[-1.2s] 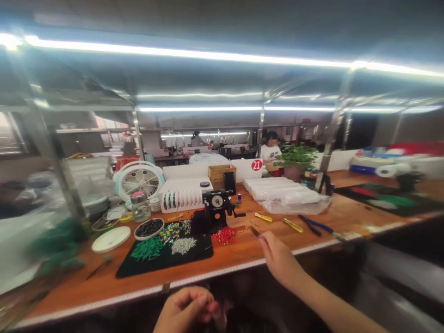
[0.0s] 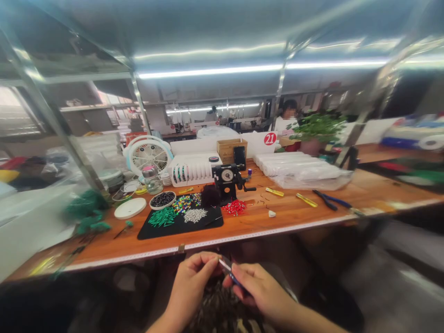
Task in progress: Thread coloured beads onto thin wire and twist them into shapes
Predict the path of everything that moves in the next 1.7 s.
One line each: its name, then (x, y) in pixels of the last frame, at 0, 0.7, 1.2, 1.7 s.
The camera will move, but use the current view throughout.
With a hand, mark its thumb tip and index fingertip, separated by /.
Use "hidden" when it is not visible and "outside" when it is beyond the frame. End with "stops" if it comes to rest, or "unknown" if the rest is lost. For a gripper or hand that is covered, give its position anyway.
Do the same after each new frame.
blue and silver utility knife: (230, 272) (231, 269) (290, 196) (290, 193)
left hand: (221, 258)/(222, 263) (223, 261)/(225, 269) (231, 257)/(227, 269) (243, 221)/(243, 229)
right hand: (232, 263)/(226, 289) (230, 262)/(237, 298) (283, 196)/(285, 197) (258, 251)/(257, 243)

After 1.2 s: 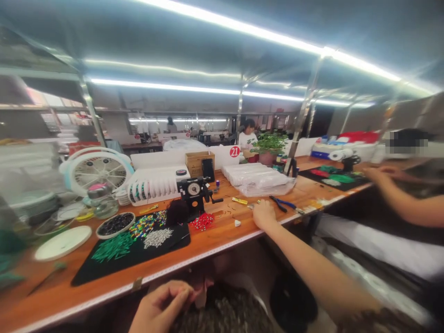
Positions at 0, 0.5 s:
left hand: (197, 284)/(193, 300) (211, 239)/(211, 248)
right hand: (248, 207)/(250, 207) (226, 270)/(225, 261)

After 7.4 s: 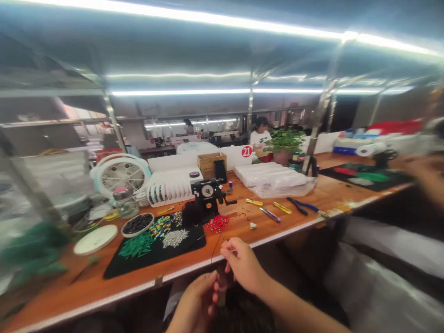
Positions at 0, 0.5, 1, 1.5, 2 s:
thin dark wire: (216, 248) (213, 261) (216, 261) stops
left hand: (221, 274)/(218, 284) (214, 274)/(215, 278) (218, 274)/(213, 293) (219, 275)/(213, 297) (221, 276)/(215, 299)
right hand: (222, 252)/(223, 258) (219, 281)/(220, 294) (220, 282)/(222, 295) stops

